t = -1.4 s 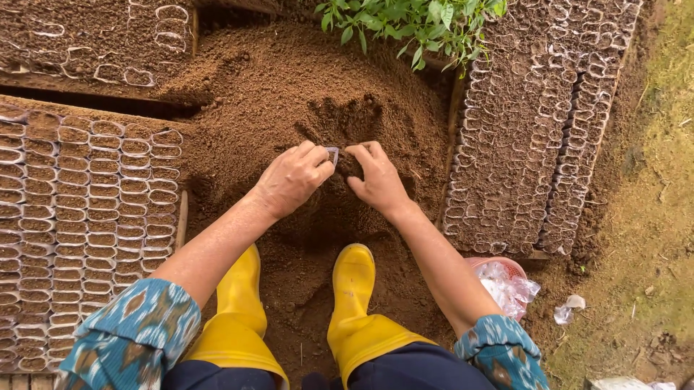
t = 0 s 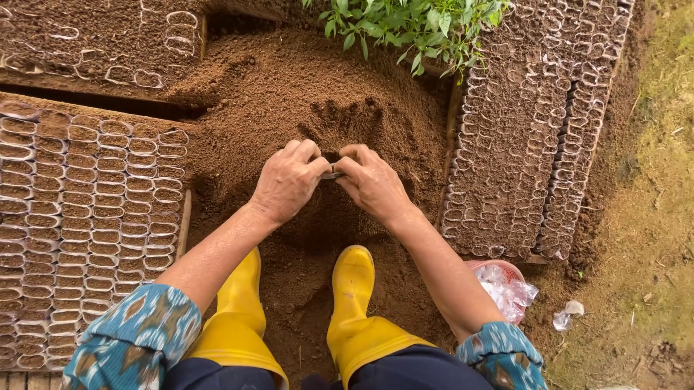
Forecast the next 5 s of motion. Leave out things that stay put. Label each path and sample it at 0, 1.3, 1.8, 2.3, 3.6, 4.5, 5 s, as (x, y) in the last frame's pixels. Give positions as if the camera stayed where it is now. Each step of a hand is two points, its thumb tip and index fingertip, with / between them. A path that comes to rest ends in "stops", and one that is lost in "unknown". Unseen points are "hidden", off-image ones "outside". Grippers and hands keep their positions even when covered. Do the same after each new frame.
small translucent plastic seedling bag: (332, 169) (329, 183) (326, 180) (321, 179) (334, 191) (339, 179) (330, 190)
left hand: (321, 166)/(322, 171) (333, 203)/(338, 175) (336, 191)/(339, 162) (329, 191)/(331, 164) (348, 201)/(347, 180) (329, 199)/(342, 159) (320, 182)/(340, 184)
right hand: (342, 178)/(337, 171) (384, 168)/(355, 173) (365, 178)/(361, 145) (354, 198)/(351, 171) (380, 149)/(365, 172) (341, 188)/(342, 181) (341, 210)/(342, 193)

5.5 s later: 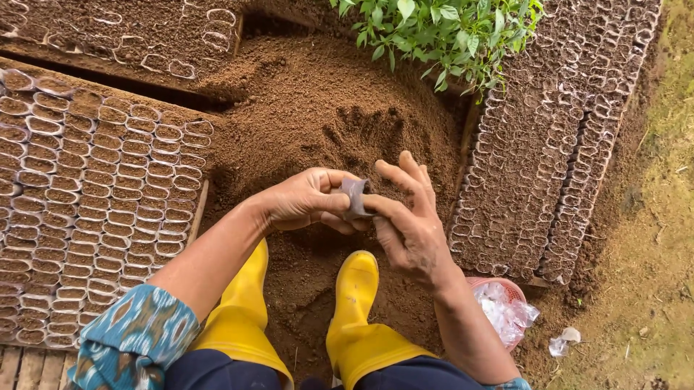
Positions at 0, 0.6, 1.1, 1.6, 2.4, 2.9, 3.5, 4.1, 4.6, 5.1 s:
small translucent plastic seedling bag: (355, 199) (347, 195) (346, 179) (348, 188) (350, 198) (352, 197) (366, 192) (361, 195) (361, 206) (350, 190)
left hand: (351, 203)/(370, 193) (358, 218)/(370, 188) (356, 203)/(363, 174) (359, 205)/(365, 178) (361, 216)/(366, 195) (349, 209)/(361, 196) (352, 183)/(376, 166) (350, 196)/(376, 179) (356, 217)/(379, 191) (355, 211)/(371, 170)
right hand: (379, 214)/(361, 202) (352, 222)/(355, 200) (389, 182)/(387, 162) (371, 195)/(365, 179) (403, 176)/(378, 184) (352, 219)/(355, 205) (373, 200)/(372, 195) (381, 231)/(372, 200) (377, 244)/(368, 203) (389, 201)/(384, 173)

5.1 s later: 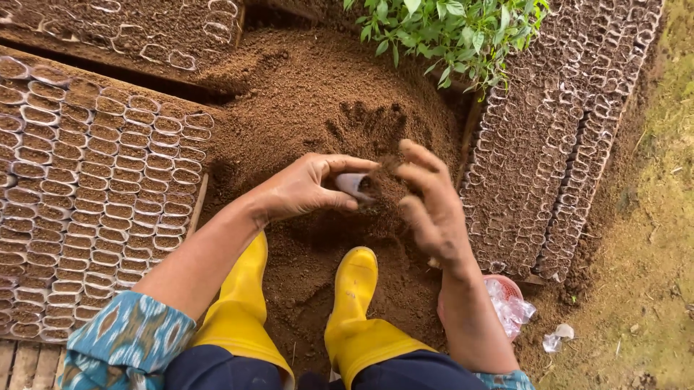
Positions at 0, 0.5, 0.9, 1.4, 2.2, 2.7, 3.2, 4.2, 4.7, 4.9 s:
small translucent plastic seedling bag: (355, 185) (347, 177) (351, 189) (352, 190) (353, 199) (350, 203) (347, 183) (353, 193) (350, 187) (357, 188)
left hand: (360, 207)/(376, 166) (362, 192)/(372, 162) (362, 205)/(373, 176) (366, 207)/(376, 179) (365, 209)/(370, 200) (365, 216)/(370, 209) (359, 201)/(363, 166) (362, 209)/(369, 193) (360, 197)/(363, 182) (355, 173)/(368, 166)
right hand: (395, 197)/(390, 169) (377, 209)/(371, 186) (391, 180)/(388, 176) (390, 204)/(362, 169) (387, 217)/(358, 183) (389, 222)/(351, 191) (410, 166)/(404, 134) (387, 202)/(354, 175) (389, 200)/(366, 173) (381, 193)/(378, 170)

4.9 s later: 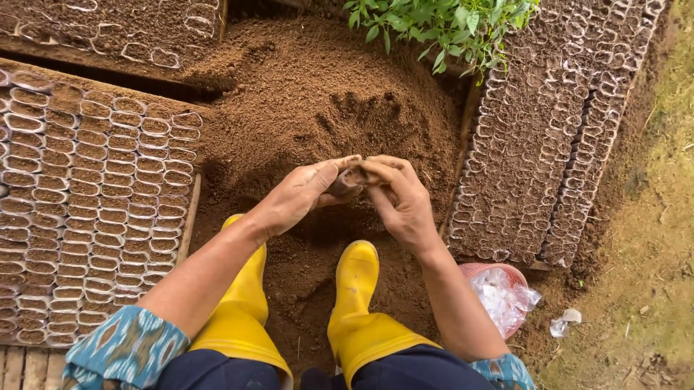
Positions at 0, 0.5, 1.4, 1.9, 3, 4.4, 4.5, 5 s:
small translucent plastic seedling bag: (348, 182) (350, 201) (346, 193) (343, 207) (326, 174) (330, 193) (329, 194) (335, 198)
left hand: (344, 167)/(359, 159) (350, 208)/(364, 173) (354, 198)/(367, 179) (351, 211)/(362, 199) (339, 192)/(349, 165) (341, 212)/(347, 191) (341, 212)/(347, 191) (346, 216)/(354, 194)
right hand: (374, 186)/(370, 162) (382, 191)/(369, 177) (388, 212)/(358, 186) (377, 224)/(345, 189) (379, 166)/(371, 160) (387, 191)/(381, 178) (386, 186)/(376, 178) (381, 184)/(364, 169)

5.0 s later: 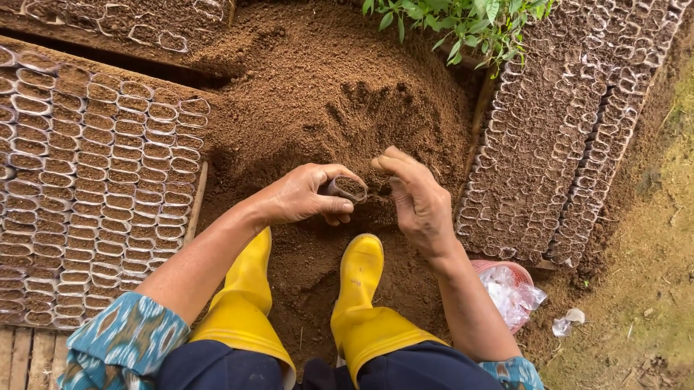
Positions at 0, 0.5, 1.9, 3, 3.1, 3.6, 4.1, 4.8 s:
left hand: (355, 210)/(364, 187) (354, 214)/(363, 197) (356, 220)/(363, 207) (354, 217)/(364, 201) (354, 217)/(360, 206) (352, 204)/(360, 191) (349, 174)/(370, 163) (354, 208)/(362, 195)
right hand: (392, 178)/(377, 162) (378, 203)/(341, 185) (392, 208)/(357, 173) (397, 207)/(365, 171) (384, 216)/(347, 183) (385, 210)/(349, 174) (379, 191)/(384, 154) (384, 215)/(353, 178)

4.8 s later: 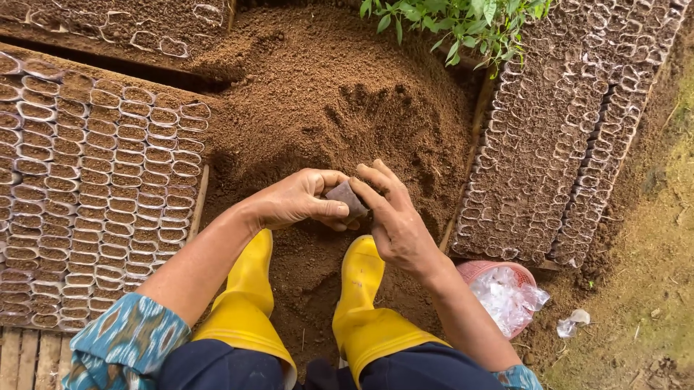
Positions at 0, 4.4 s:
left hand: (353, 210)/(361, 196) (343, 226)/(365, 166)
right hand: (383, 216)/(351, 180) (557, 337)/(566, 326)

